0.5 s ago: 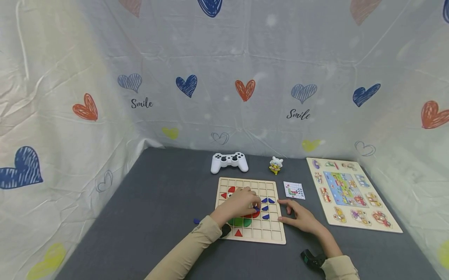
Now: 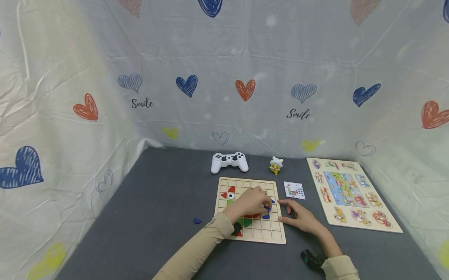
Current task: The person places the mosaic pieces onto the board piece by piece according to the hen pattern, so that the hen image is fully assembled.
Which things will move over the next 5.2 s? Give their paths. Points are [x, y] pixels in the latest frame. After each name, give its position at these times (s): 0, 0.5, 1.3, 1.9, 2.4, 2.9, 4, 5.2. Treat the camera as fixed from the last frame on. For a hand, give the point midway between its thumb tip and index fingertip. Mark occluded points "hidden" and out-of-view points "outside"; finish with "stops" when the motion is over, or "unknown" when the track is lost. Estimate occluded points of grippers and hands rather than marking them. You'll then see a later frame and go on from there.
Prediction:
blue mosaic piece: [197, 221] [197, 221] [197, 221] [197, 221] hidden hidden [199, 221] [235, 219]
left hand: [268, 212] [274, 210] [272, 212] [258, 210] [237, 212] [212, 214] [198, 224] [235, 221]

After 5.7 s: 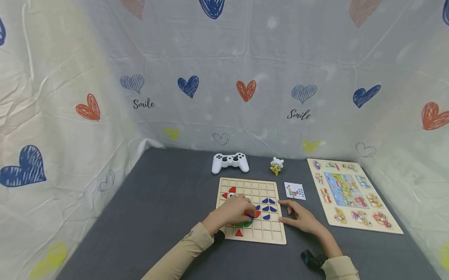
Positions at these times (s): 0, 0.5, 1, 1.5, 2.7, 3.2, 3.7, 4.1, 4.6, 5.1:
blue mosaic piece: [251, 218] [264, 216] [274, 215] stops
blue mosaic piece: [205, 238] [205, 238] [205, 238] [205, 238] [205, 238] [205, 238] [205, 238] [202, 240] [208, 237] [222, 233]
left hand: [252, 220] [264, 219] [274, 218] [275, 220] [245, 217] [222, 223] [208, 236] [203, 243] [207, 241] [223, 237]

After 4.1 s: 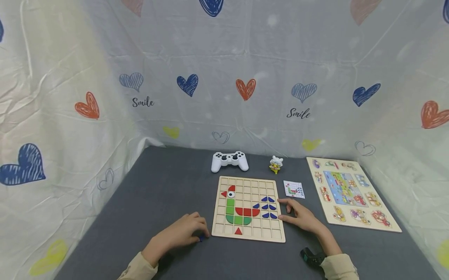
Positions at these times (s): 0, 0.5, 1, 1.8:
blue mosaic piece: [201, 238] [207, 236] [222, 231] [253, 225]
left hand: [203, 242] [206, 240] [222, 235] [255, 230]

